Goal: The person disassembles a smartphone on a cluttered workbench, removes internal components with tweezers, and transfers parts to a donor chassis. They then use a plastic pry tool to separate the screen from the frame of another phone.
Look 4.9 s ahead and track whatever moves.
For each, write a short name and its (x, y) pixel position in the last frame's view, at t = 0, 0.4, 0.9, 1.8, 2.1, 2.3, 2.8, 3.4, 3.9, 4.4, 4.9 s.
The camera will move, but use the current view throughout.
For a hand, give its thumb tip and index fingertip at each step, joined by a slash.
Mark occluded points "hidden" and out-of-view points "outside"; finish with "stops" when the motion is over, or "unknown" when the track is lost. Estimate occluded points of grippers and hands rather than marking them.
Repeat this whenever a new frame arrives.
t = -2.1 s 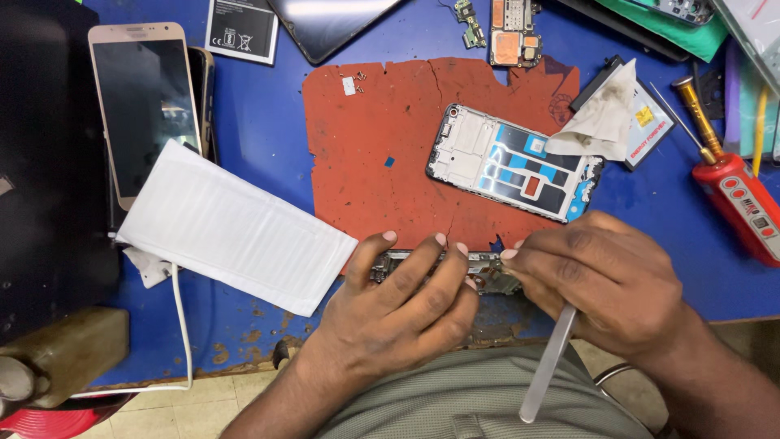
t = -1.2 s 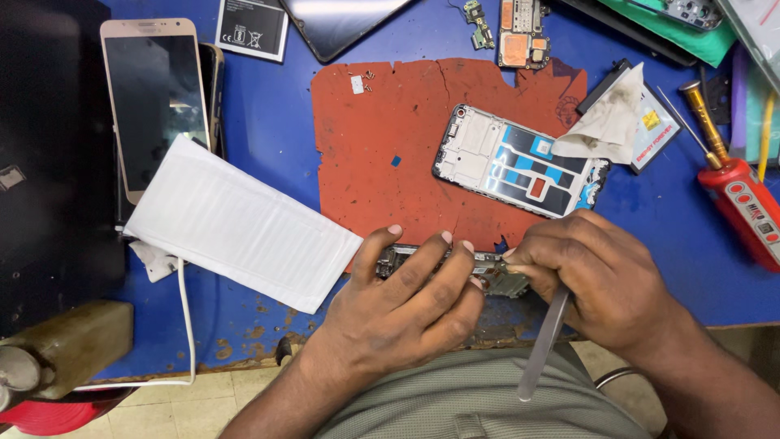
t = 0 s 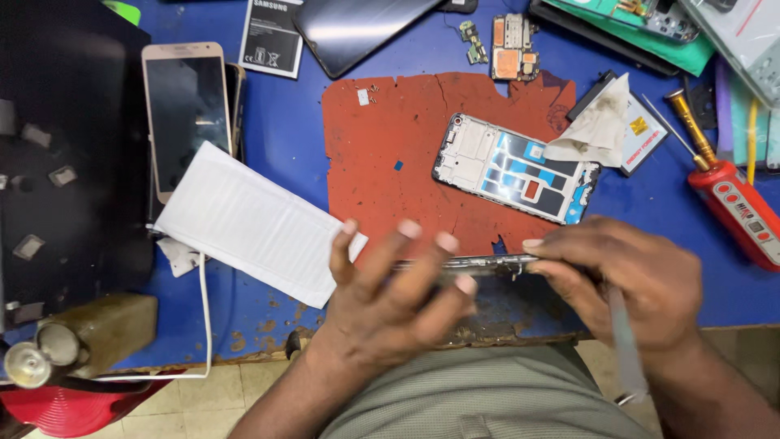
grey phone frame with orange flex cable: (469, 263) (465, 264) (470, 269) (469, 263) (464, 258) (464, 255) (459, 237) (474, 191) (465, 189) (454, 180) (413, 148)
metal tweezers: (623, 335) (587, 335) (672, 265) (659, 277) (626, 288) (617, 273) (606, 236) (479, 254) (470, 259) (530, 216) (582, 178)
left hand: (472, 300)/(457, 279) (437, 272)/(432, 254) (440, 272)/(436, 260) (439, 269)/(435, 257) (436, 264)/(433, 252) (435, 261)/(431, 249) (434, 247)/(430, 234) (437, 218)/(429, 202) (428, 213)/(419, 196) (418, 207)/(410, 191) (378, 155)/(381, 142)
right hand: (534, 259)/(545, 243) (516, 264)/(530, 246) (751, 246)/(650, 286) (564, 285)/(587, 261) (523, 286)/(552, 265) (519, 276)/(542, 258) (517, 246)/(531, 230) (491, 244)/(485, 182) (471, 233)/(466, 174) (475, 235)/(467, 178) (523, 230)/(519, 175)

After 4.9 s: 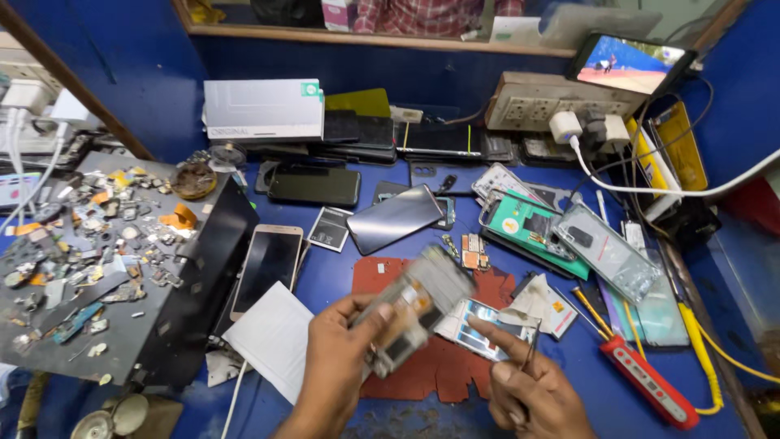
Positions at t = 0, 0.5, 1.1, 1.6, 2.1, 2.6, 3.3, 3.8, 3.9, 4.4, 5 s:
grey phone frame with orange flex cable: (409, 310) (412, 278) (435, 258) (414, 249) (422, 290) (430, 308) (430, 309) (420, 300) (419, 297) (422, 275) (437, 287)
metal tweezers: (531, 348) (508, 418) (501, 428) (494, 436) (448, 341) (458, 357) (459, 354) (469, 353) (471, 353) (483, 351) (468, 354)
left hand: (386, 311)/(388, 304) (388, 293)/(390, 273) (408, 272)/(409, 251) (392, 267)/(390, 245) (400, 297)/(398, 280) (407, 309)/(410, 297) (408, 310)/(413, 296) (393, 298)/(396, 289) (392, 293)/(395, 283) (383, 280)/(395, 263) (405, 307)/(417, 274)
right hand: (493, 388)/(487, 342) (506, 401)/(492, 377) (492, 426)/(478, 401) (486, 415)/(470, 389) (474, 350)/(448, 272) (461, 349)/(450, 292) (459, 347)/(448, 291) (461, 393)/(454, 382) (462, 393)/(451, 380) (465, 331)/(490, 268) (471, 337)/(464, 280)

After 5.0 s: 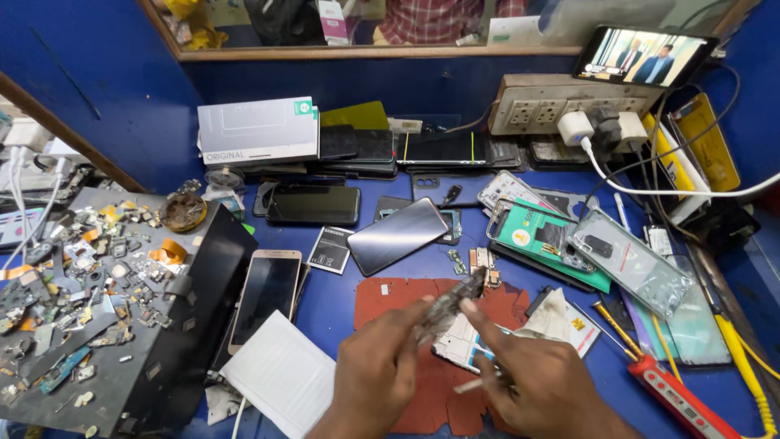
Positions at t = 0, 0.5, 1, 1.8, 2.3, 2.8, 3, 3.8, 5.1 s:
grey phone frame with orange flex cable: (445, 309) (440, 320) (439, 317) (380, 254) (380, 247) (383, 249) (392, 250) (376, 253) (458, 305)
metal tweezers: (481, 382) (495, 397) (493, 392) (500, 411) (498, 413) (519, 392) (520, 376) (525, 322) (489, 372)
left hand: (411, 332)/(422, 296) (414, 325)/(420, 298) (409, 318)/(417, 299) (353, 283)/(351, 255) (355, 284)/(355, 253) (362, 285)/(359, 252) (373, 296)/(366, 261) (349, 291)/(345, 257) (413, 331)/(427, 304)
right hand: (484, 362)/(473, 302) (489, 356)/(488, 304) (491, 357)/(482, 303) (498, 376)/(474, 348) (496, 377)/(473, 351) (500, 360)/(502, 335) (525, 400)/(498, 314) (521, 331)/(509, 310) (495, 352)/(474, 301)

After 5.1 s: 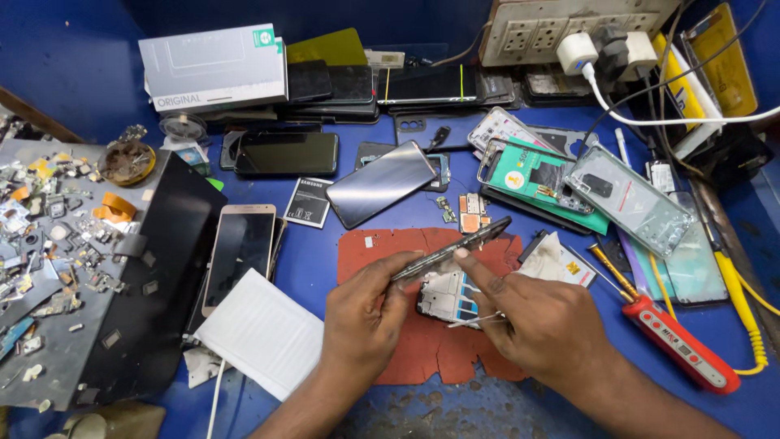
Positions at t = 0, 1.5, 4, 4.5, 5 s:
grey phone frame with orange flex cable: (446, 252) (426, 242) hidden hidden hidden
metal tweezers: (480, 320) (486, 297) hidden hidden (529, 293)
left hand: (399, 282)/(413, 252) (378, 260)/(401, 242) (454, 323)/(461, 303) (446, 323)/(459, 299) (409, 304)/(420, 272)

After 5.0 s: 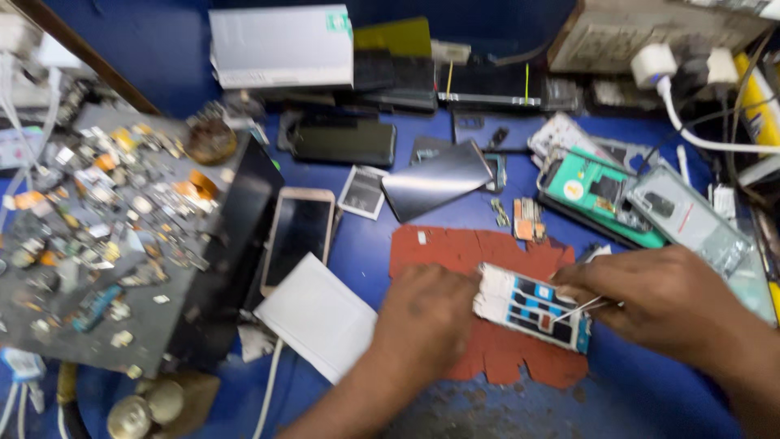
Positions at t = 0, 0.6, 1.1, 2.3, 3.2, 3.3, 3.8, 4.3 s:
metal tweezers: (585, 306) (593, 313) (574, 289) (634, 266) hidden hidden hidden hidden
white and blue phone chassis: (531, 309) (537, 308) (529, 311) (524, 301) (542, 291) (559, 277) (578, 266) (583, 265)
crumpled stained tissue: (591, 274) (591, 274) (576, 296) hidden hidden hidden hidden hidden
left hand: (462, 304)/(477, 274) (479, 313)/(485, 256) (483, 339)/(498, 268) (483, 330)/(493, 253) (440, 219)/(435, 173) (436, 205)/(429, 156) (436, 209)/(419, 144) (433, 210)/(432, 136)
right hand: (569, 292)/(562, 272) (583, 305)/(587, 294) (581, 297)/(573, 274) (611, 267)/(620, 261) (550, 330)/(551, 252) (565, 318)/(574, 240) (577, 306)/(594, 234) (573, 278)/(587, 237)

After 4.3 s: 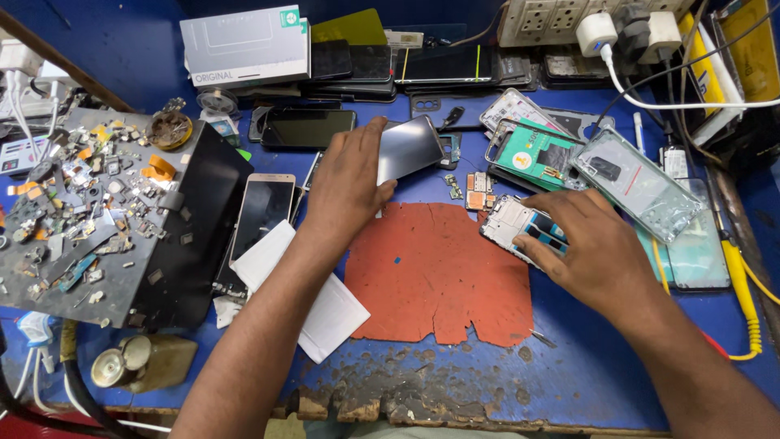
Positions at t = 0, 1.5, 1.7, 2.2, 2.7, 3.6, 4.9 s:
white and blue phone chassis: (534, 232) (544, 244) stops
black phone screen panel: (396, 151) (400, 267) (378, 259) (382, 257) (380, 268) (374, 281) (381, 285)
purple plastic tool: (637, 247) (637, 247) (637, 247) (630, 225) (624, 207) (724, 224) hidden
clear phone case: (637, 185) (637, 185) (637, 185) (637, 185) (647, 166) (663, 187) (663, 187)
left hand: (392, 188)/(379, 117) (410, 270)/(424, 260) (390, 260)/(399, 244) (388, 262)/(391, 239) (388, 272)/(394, 246) (384, 286)/(378, 262) (393, 290)/(391, 264)
right hand: (517, 243)/(529, 203) (499, 255)/(501, 237) (744, 179)/(719, 187) (628, 240)/(629, 227) (618, 221)/(643, 215) (720, 256)/(711, 238) outside

